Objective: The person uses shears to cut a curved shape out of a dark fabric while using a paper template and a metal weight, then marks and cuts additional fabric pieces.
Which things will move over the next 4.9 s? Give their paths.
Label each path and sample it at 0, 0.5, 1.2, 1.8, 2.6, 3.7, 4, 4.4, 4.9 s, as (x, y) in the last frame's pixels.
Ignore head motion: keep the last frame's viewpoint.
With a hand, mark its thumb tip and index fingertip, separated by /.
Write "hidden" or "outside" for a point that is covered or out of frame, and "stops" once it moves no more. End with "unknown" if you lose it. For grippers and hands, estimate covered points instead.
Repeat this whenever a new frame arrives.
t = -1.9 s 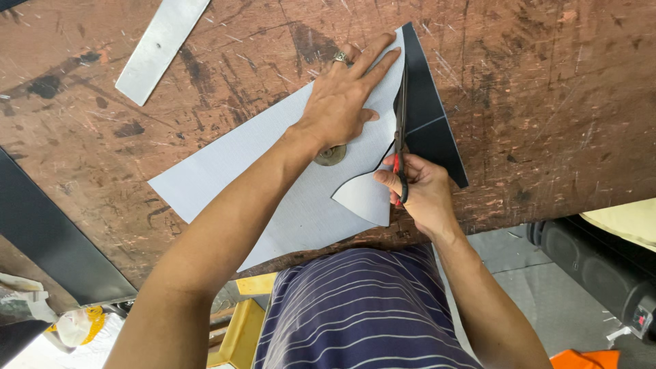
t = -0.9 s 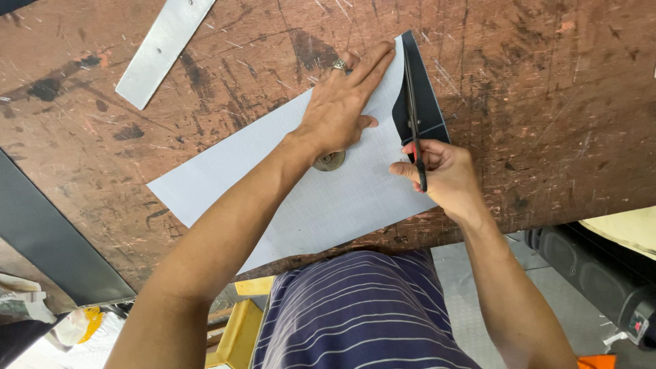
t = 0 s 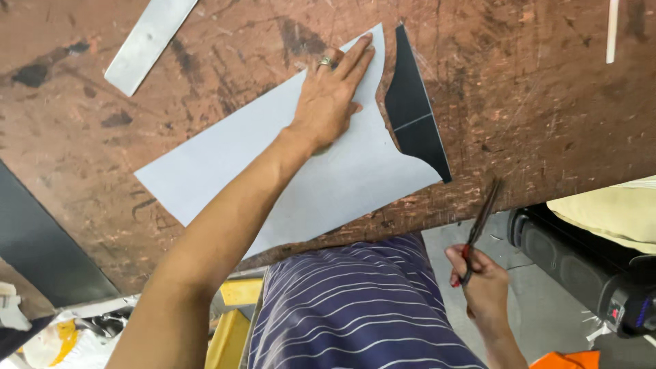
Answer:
red and black handled shears: (475, 234) (409, 198) (404, 198) (382, 214) (365, 245) (539, 166) (531, 154) (466, 212) hidden
large black fabric panel with pale grey backing: (302, 174) (249, 178) (248, 173) (247, 175) (250, 191) (269, 222) (269, 222) (222, 272) (157, 318)
round metal weight: (300, 149) (300, 149) (300, 149) (300, 149) (300, 149) (300, 149) (300, 149) (293, 162) hidden
left hand: (353, 110)/(370, 55) (354, 180)/(355, 154) (351, 178)/(355, 146) (350, 180)/(358, 147) (351, 188)/(356, 157) (386, 241)/(391, 217) (290, 302)/(284, 288) (221, 278)/(207, 272) (237, 257)/(234, 245)
right hand: (445, 257)/(450, 251) (421, 233)/(419, 213) (417, 222)/(415, 201) (383, 239)/(383, 228) (352, 242)/(347, 240) (512, 162)/(519, 157) (501, 147)/(535, 110) (291, 209)/(269, 179) (284, 162)/(272, 153)

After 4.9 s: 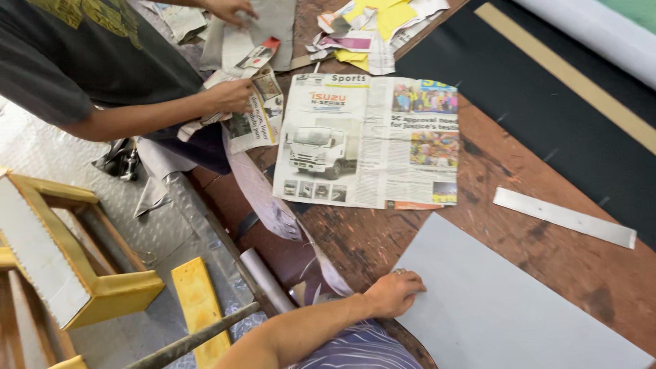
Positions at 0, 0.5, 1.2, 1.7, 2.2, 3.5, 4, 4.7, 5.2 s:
large black fabric panel with pale grey backing: (502, 307) (440, 231) stops
small tapered newspaper template: (254, 111) (254, 111) (251, 74) (380, 213) (349, 218) (351, 226) (344, 233) (348, 236) (351, 233)
left hand: (412, 298)/(424, 292) (262, 161)/(234, 165) (280, 105)/(278, 107) (341, 211)/(341, 211) (289, 213)/(287, 212) (286, 211)/(281, 208) (285, 217)/(281, 213) (282, 209)/(283, 210) (280, 203)/(282, 207)
right hand: (537, 313)/(540, 302) (538, 297)/(541, 286) (560, 289)/(565, 279) (420, 237)/(429, 215) (392, 247)/(403, 229) (418, 238)/(423, 223) (424, 238)/(428, 220) stops

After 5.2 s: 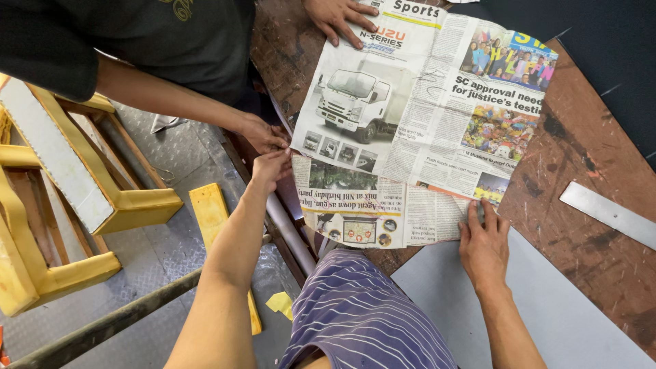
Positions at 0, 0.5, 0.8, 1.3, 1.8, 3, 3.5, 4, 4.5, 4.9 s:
small tapered newspaper template: (374, 210) (372, 213) (373, 215) (372, 223) (381, 228) (362, 232) (365, 230) (368, 228) stops
large newspaper template with truck advert: (420, 103) (420, 103) (420, 103) (420, 103) (434, 100) outside outside outside stops
left hand: (289, 149)/(291, 153) (289, 150)/(292, 150) (286, 115)/(284, 107) outside (417, 161)/(382, 123) outside outside (445, 48)/(445, 34) (371, 152)/(375, 132) (373, 122)/(368, 88)
right hand: (462, 225)/(470, 205) (464, 228)/(473, 206) (459, 228)/(469, 207) (461, 236)/(471, 214) (463, 234)/(473, 211) (444, 251)/(461, 234) (441, 249)/(457, 231) (452, 248)/(468, 229) (445, 246)/(460, 229) (445, 245)/(460, 230)

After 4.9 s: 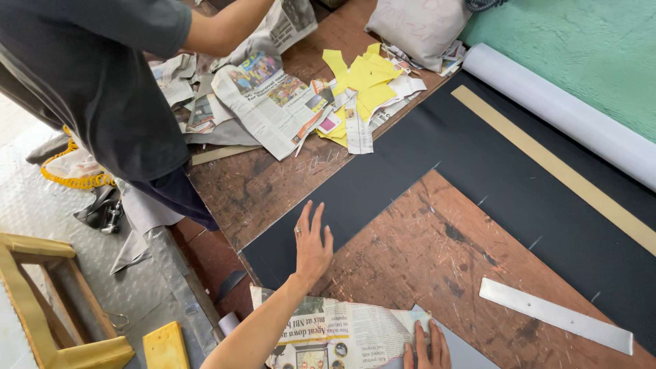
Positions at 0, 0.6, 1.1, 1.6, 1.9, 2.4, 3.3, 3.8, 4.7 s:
small tapered newspaper template: (338, 333) (338, 330) (329, 327) (330, 328) (330, 328) (332, 315) (324, 309) stops
large black-and-white newspaper template: (277, 29) (277, 29) (277, 29) (325, 180) (326, 196) (323, 208) (331, 210) (333, 208) (352, 217)
left hand: (327, 229)/(321, 204) (288, 163)/(297, 167) (206, 212)/(237, 203) (257, 252)/(259, 250) (245, 265)/(248, 267) (263, 277)/(264, 276) (253, 268)/(256, 268) (253, 264)/(257, 264) (243, 267)/(244, 267)
right hand: (408, 342)/(417, 324) (412, 343)/(421, 322) (398, 340)/(416, 317) (382, 247)/(389, 225) (398, 275)/(402, 261) (403, 305)/(409, 281) (409, 307)/(413, 281) (407, 306)/(411, 279) (427, 305)/(436, 277)

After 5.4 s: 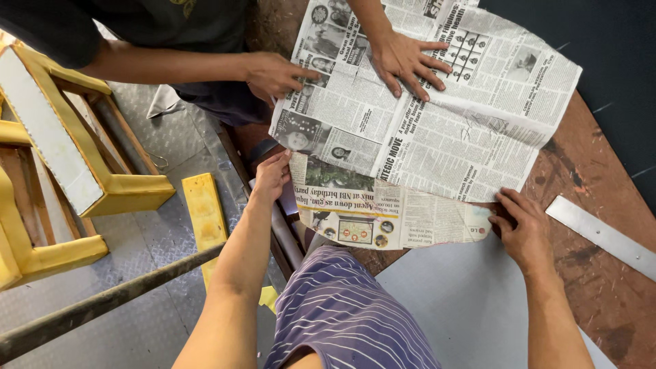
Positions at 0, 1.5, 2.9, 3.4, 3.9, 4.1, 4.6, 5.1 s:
large black fabric panel with pale grey backing: (472, 307) (472, 307) (472, 307) (501, 325) (496, 335) (496, 354) (496, 354) outside
small tapered newspaper template: (379, 210) (371, 212) (388, 230) (392, 228) (401, 112) (374, 104) (422, 100) (422, 100)
large black-and-white newspaper template: (425, 103) (425, 103) (425, 103) (425, 103) (425, 103) (425, 103) (420, 131) (445, 59)
left hand: (287, 152)/(292, 152) (282, 159)/(285, 158) (425, 138)/(431, 96) (393, 209)/(397, 190) (389, 67)/(383, 63) (356, 46)/(339, 32) (394, 200)/(410, 166) (418, 208)/(433, 179)
right hand: (492, 217)/(498, 194) (500, 212)/(506, 192) (512, 261)/(523, 243) (486, 350)/(495, 342) (481, 349)/(488, 342) unknown

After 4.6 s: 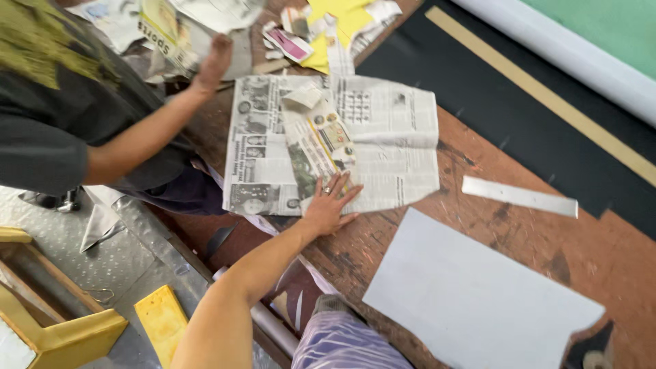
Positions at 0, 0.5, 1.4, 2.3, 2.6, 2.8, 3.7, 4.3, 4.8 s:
large black fabric panel with pale grey backing: (477, 292) (509, 300) (447, 264) (641, 258) (561, 240) (490, 250) (496, 281) (450, 262) (450, 258)
curved black fabric offcut: (591, 345) (591, 345) (591, 345) (591, 345) (591, 345) (591, 345) (583, 365) outside outside
round metal weight: hidden (588, 354) (588, 354) (588, 354) (588, 354) (593, 351) outside stops
large black-and-white newspaper template: (343, 144) (342, 93) stops
white marking pencil: hidden outside outside outside (587, 363) outside outside outside (498, 342)
left hand: (353, 209)/(355, 178) (372, 207)/(372, 179) (390, 225)/(379, 210) outside (485, 306)/(468, 286) (438, 340)/(430, 348) outside/(457, 355) (319, 247)/(311, 246) (333, 253)/(324, 250)
right hand: (489, 341)/(492, 332) outside outside/(597, 363) outside (559, 356)/(578, 351) (542, 335)/(575, 333) outside (525, 367)/(521, 348) (480, 336)/(483, 316)

